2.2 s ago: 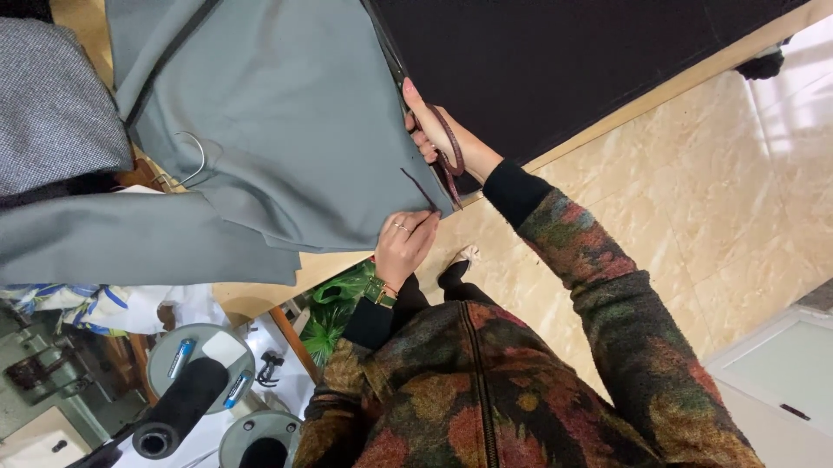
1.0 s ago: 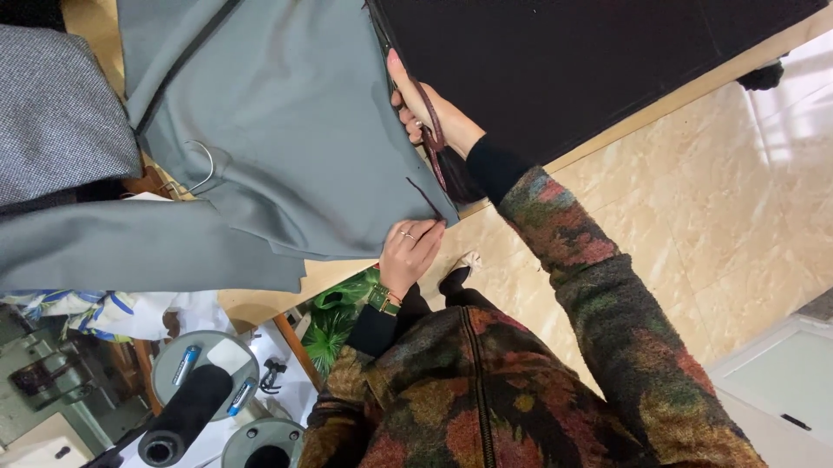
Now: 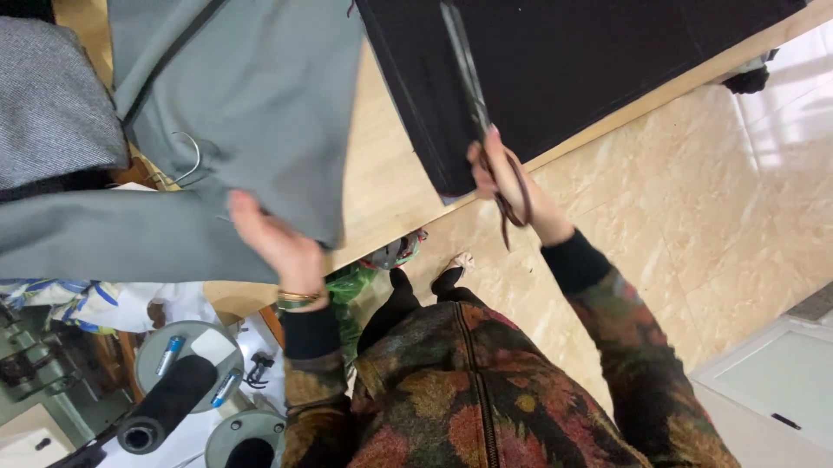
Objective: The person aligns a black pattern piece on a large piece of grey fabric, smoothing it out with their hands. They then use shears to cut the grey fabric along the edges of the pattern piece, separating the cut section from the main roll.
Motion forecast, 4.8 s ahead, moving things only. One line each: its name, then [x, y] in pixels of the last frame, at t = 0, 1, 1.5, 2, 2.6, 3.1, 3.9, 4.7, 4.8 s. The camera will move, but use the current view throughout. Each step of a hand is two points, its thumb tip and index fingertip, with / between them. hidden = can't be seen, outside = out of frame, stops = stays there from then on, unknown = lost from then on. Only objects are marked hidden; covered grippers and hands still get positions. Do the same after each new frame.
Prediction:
large tailor's shears: [482, 124] [624, 233] [729, 215] [814, 132] outside outside outside outside outside
large grey fabric: [234, 130] outside stops
left hand: [248, 194]/[244, 186] [471, 217]/[458, 179] [575, 187]/[552, 156] [713, 88]/[727, 42] outside outside [815, 10]/outside [818, 4]/outside [817, 1]/outside
right hand: [491, 130]/[467, 158] [633, 240]/[604, 246] [745, 219]/[704, 224] [832, 133]/[782, 138] outside/[827, 75] outside outside outside outside

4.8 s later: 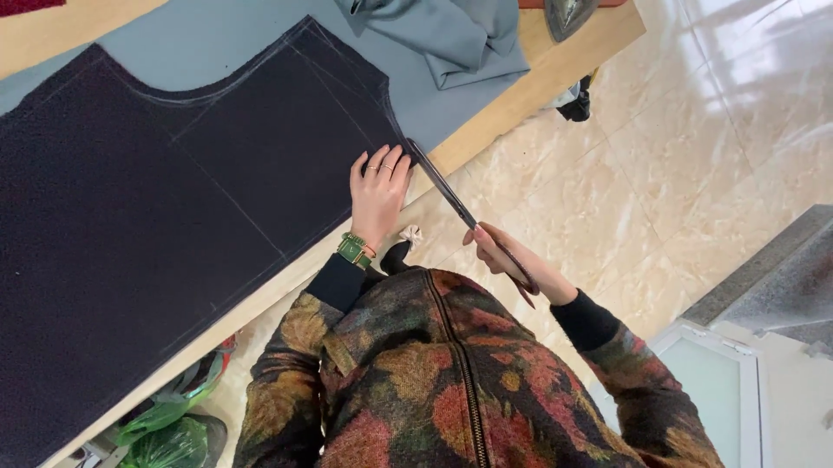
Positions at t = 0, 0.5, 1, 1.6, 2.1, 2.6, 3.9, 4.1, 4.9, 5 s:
large tailor's shears: [471, 222] [453, 210] [448, 210] [430, 197] [415, 191] [400, 186] [372, 163] [373, 163] [432, 146] [441, 139]
black pattern piece: [137, 224] [137, 224] [137, 224] [137, 224] [123, 222] [124, 214] [85, 194] [78, 196] [88, 198] [88, 198]
left hand: [412, 165]/[408, 158] [408, 165]/[408, 159] [405, 162]/[405, 156] [396, 162]/[400, 156] [380, 155]/[384, 147] [362, 149]/[367, 142] [345, 138]/[354, 135] [347, 140]/[355, 136] [360, 119]/[357, 90] [362, 95]/[350, 51]
right hand: [473, 222]/[476, 249] [455, 211]/[452, 236] [449, 210]/[445, 237] [428, 200]/[424, 226] [415, 192]/[407, 220] [399, 184]/[388, 213] [370, 163]/[354, 191] [372, 163]/[354, 193] [436, 147]/[434, 178] [443, 141]/[445, 170]

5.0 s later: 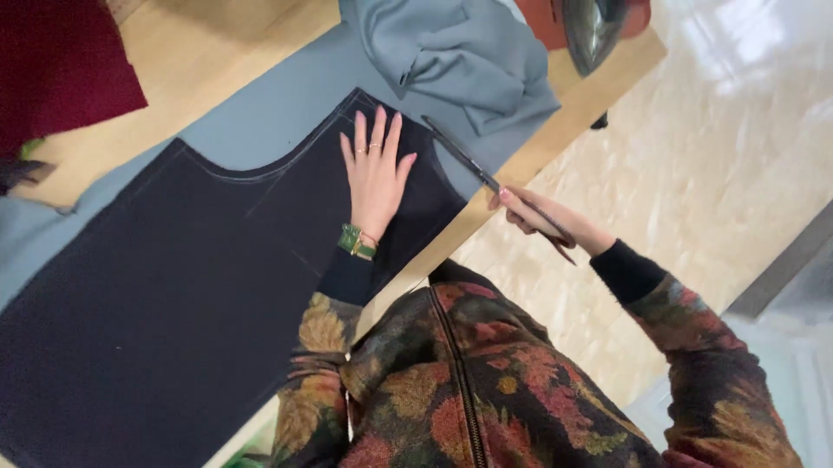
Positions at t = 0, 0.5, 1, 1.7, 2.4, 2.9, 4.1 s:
large tailor's shears: [496, 187] [504, 173] [498, 162] [492, 160] [466, 149] [450, 137] [440, 133]
left hand: [416, 154]/[403, 118] [417, 144]/[384, 115] [475, 184]/[445, 147] [473, 180]/[438, 140] stops
right hand: [500, 190]/[501, 213] [509, 172]/[517, 197] [503, 155]/[508, 184] [492, 155]/[506, 183] [470, 151]/[482, 174] [452, 134]/[465, 160] [439, 133]/[460, 158]

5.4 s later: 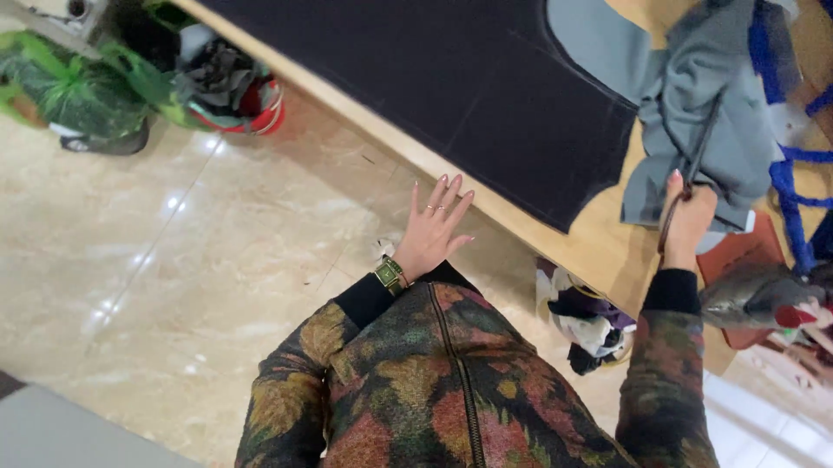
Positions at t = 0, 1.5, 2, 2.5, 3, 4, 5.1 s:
large tailor's shears: [692, 172] [821, 188] [758, 157] [735, 132] [721, 134] [714, 134] [682, 120]
large grey fabric: [677, 97] [629, 111] stops
left hand: [477, 237]/[474, 189] [637, 158]/[637, 113] [628, 131]/[633, 115] [631, 123]/[642, 109] stops
right hand: [679, 171]/[685, 191] [792, 202]/[813, 204] [766, 162]/[760, 190] [754, 131]/[724, 157] [739, 140]/[716, 157] [720, 141]/[718, 159] [692, 123]/[693, 146]

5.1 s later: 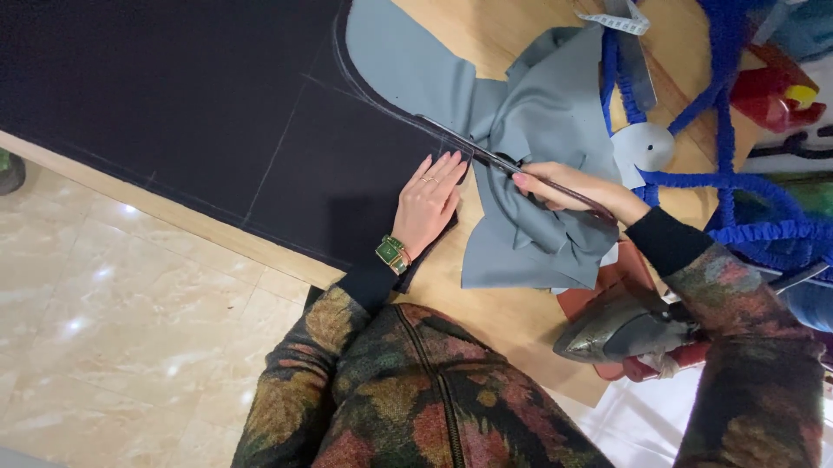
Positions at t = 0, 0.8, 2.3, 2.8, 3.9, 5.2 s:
large tailor's shears: [510, 169] [487, 157] [455, 153] [434, 149] [390, 144] [349, 136]
left hand: [454, 184]/[466, 162] [447, 189]/[464, 170] [374, 116]/[359, 85] [346, 84]/[340, 51] [337, 41]/[343, 12] [333, 29]/outside
right hand: [515, 175]/[528, 194] [496, 163]/[524, 193] [455, 165]/[475, 180] [435, 163]/[457, 180] [390, 157]/[410, 182] [340, 142]/[337, 175]

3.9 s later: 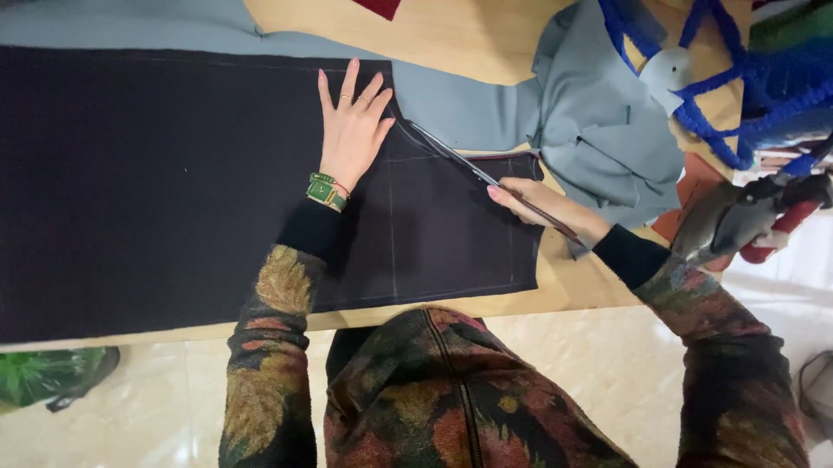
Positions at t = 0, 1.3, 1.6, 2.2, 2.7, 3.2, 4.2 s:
large tailor's shears: [484, 177] [431, 184] [420, 180] [416, 181] [405, 166] [405, 170] [401, 157]
left hand: [391, 116]/[389, 92] [384, 108]/[381, 80] stops
right hand: [489, 187]/[517, 199] [431, 194]/[434, 220] [414, 187]/[418, 214] [414, 191]/[414, 215] [402, 178]/[398, 198] [398, 186]/[395, 205] [399, 161]/[391, 187]

